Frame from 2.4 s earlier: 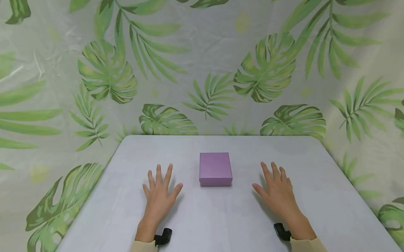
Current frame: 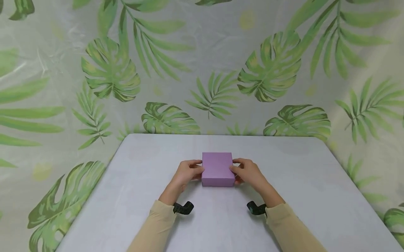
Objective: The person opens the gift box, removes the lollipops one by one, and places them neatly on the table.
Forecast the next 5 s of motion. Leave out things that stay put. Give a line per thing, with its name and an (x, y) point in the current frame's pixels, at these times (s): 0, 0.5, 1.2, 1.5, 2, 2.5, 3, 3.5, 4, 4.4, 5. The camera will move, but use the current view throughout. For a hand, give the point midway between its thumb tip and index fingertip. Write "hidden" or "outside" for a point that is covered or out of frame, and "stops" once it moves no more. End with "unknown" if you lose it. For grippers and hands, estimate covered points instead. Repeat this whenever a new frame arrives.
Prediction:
purple gift box lid: (218, 167) (218, 167) (218, 164) (218, 163) (216, 159) (215, 156) (215, 153) (211, 151) (209, 152) (204, 152) (183, 155)
left hand: (206, 164) (206, 164) (206, 162) (206, 160) (204, 155) (203, 150) (203, 148) (195, 148) (195, 152) (190, 149) (170, 151)
right hand: (233, 163) (233, 164) (233, 161) (234, 160) (233, 156) (231, 154) (231, 152) (230, 152) (229, 152) (223, 152) (201, 159)

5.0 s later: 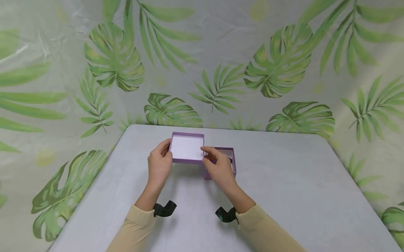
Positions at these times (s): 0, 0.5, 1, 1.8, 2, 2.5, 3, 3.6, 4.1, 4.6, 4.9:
purple gift box lid: (187, 148) (175, 155) (171, 164) (170, 168) stops
left hand: (174, 144) (160, 153) (158, 159) (158, 162) (158, 162) (159, 157) (182, 151) (206, 159) (210, 163) stops
right hand: (205, 153) (191, 161) (185, 171) (184, 171) (185, 171) (185, 169) (199, 163) (222, 156) (228, 158) stops

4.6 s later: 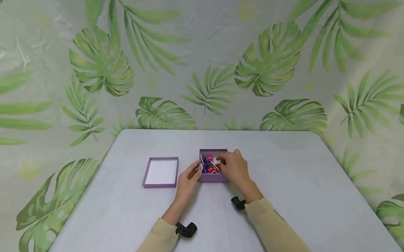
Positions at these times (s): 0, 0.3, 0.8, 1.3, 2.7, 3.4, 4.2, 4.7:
purple lollipop: (208, 165) (208, 164) (208, 164) (211, 161) (233, 150) (234, 156) (234, 160) (233, 161)
right hand: (221, 161) (221, 161) (219, 157) (223, 153) (243, 143) (244, 148) (246, 155) (246, 159)

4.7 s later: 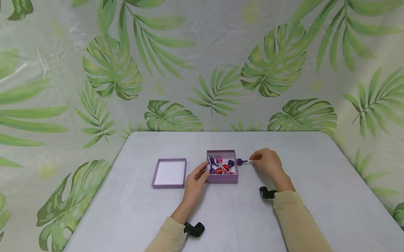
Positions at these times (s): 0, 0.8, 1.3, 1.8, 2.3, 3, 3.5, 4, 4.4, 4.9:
right hand: (254, 160) (253, 161) (254, 160) (251, 154) (240, 155) (225, 161) (223, 162) (221, 164) (223, 161) (227, 161)

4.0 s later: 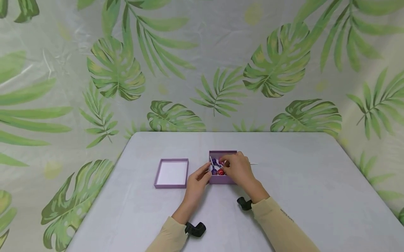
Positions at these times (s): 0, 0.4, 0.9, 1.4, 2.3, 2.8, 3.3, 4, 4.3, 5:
pink lollipop: hidden hidden (228, 173) (227, 167) (237, 159) (242, 162) (242, 167) stops
right hand: (224, 165) (225, 161) (229, 162) (231, 158) (242, 151) (247, 153) (247, 159) (252, 163) (253, 165) (254, 169)

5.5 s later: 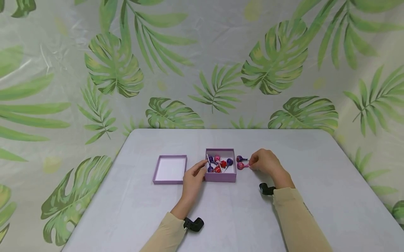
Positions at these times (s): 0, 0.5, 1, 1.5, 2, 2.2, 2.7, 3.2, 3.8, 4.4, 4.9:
right hand: (252, 166) (254, 164) (252, 159) (240, 156) (227, 158) (221, 160) (218, 164) (221, 163) (228, 159) (229, 157) (231, 154)

